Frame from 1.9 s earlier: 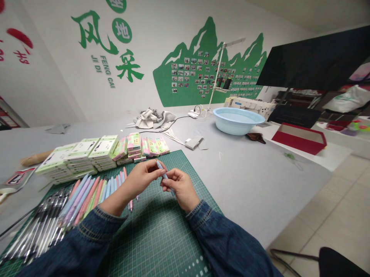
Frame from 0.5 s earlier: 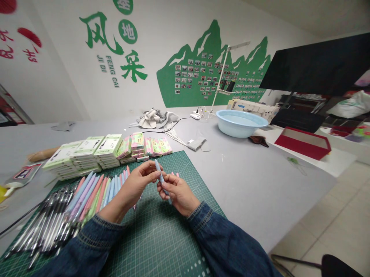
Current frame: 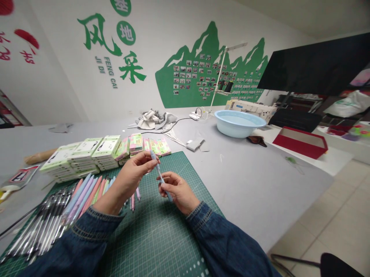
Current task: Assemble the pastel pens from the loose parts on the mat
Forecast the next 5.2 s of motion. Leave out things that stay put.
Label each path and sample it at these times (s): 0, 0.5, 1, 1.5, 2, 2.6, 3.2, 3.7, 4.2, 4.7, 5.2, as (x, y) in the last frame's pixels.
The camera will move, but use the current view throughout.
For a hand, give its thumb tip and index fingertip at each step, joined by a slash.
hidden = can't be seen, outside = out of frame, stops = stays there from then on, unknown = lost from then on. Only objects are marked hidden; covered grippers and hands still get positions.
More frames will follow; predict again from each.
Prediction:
light blue pen front barrel: (154, 157) (150, 152) (152, 181) (151, 184) stops
light blue pen front barrel: hidden hidden (149, 163) (149, 163) (149, 162) (149, 154) (159, 159) (164, 166) (163, 168) stops
light blue pen rear barrel: (168, 194) (169, 193) (190, 174) (187, 177) (183, 180) (176, 188) (176, 187) (176, 187) (174, 191) (174, 191) (174, 194)
white pen refill: (160, 172) (159, 170) (188, 155) (184, 159) (177, 161) (166, 171) (168, 173) hidden hidden hidden hidden
left hand: (158, 162)/(158, 160) (152, 152)/(150, 150) (153, 185)/(151, 185) (156, 167)/(159, 168) (151, 165)/(152, 163) (149, 154)/(147, 152) (160, 158)/(159, 156) (165, 165)/(164, 163) (164, 168)/(165, 163) (167, 168)/(166, 160) (164, 169)/(169, 164)
right hand: (162, 186)/(160, 179) (163, 185)/(161, 180) (189, 164)/(188, 160) (185, 166)/(184, 162) (179, 170)/(177, 166) (169, 179)/(167, 175) (169, 179)/(167, 174) (170, 176)/(169, 175) (170, 175)/(166, 178) stops

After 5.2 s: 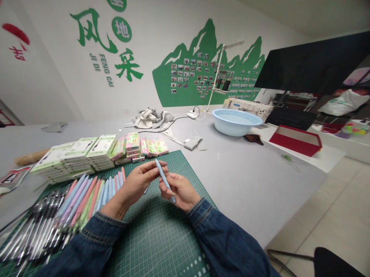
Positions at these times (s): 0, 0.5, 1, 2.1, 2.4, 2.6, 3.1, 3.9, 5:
light blue pen front barrel: (160, 168) (160, 167) (159, 169) (149, 168) (147, 167) (149, 169) (143, 174) (147, 174) (147, 172)
light blue pen rear barrel: (171, 194) (170, 191) (170, 194) (157, 179) (158, 179) (160, 191) (150, 200) (152, 194) (153, 191)
right hand: (166, 175)/(162, 179) (167, 174)/(162, 178) (166, 175)/(162, 180) (162, 183)/(154, 174) (165, 178)/(156, 173) (162, 180)/(152, 188) (151, 190)/(143, 194) (146, 196)/(152, 195) (146, 196)/(156, 196)

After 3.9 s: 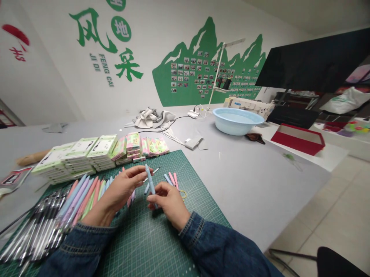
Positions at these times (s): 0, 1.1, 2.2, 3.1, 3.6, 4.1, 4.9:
light blue pen front barrel: (148, 174) (148, 172) (127, 159) (149, 179) (149, 180) hidden hidden
light blue pen rear barrel: (154, 195) (154, 191) (156, 189) (161, 184) (171, 186) (174, 180) (168, 184)
white pen refill: hidden hidden (150, 176) (155, 175) (146, 198) (155, 210) (168, 207)
left hand: (150, 173)/(150, 172) (153, 170)/(150, 170) (129, 156)/(132, 154) (155, 168)/(156, 165) (151, 181)/(149, 177) (159, 193)/(161, 185) (166, 192)/(173, 184)
right hand: (147, 196)/(153, 196) (147, 196)/(158, 196) (152, 195)/(155, 193) (159, 190)/(161, 190) (167, 181)/(168, 169) (171, 176)/(174, 169) (169, 177)/(172, 175)

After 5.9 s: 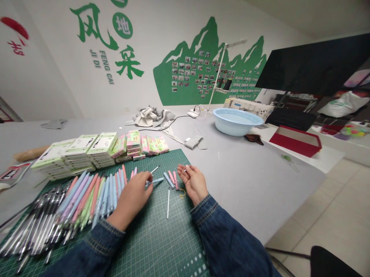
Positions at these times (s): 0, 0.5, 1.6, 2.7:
light blue pen rear barrel: (168, 180) (172, 183) (169, 178) (167, 172)
left hand: (151, 183)/(151, 183) (167, 183)/(172, 182) (167, 183)/(170, 176) (168, 179)/(170, 174)
right hand: (185, 167)/(188, 167) (187, 166)/(190, 166) (184, 164)/(187, 164) (168, 176)/(166, 170)

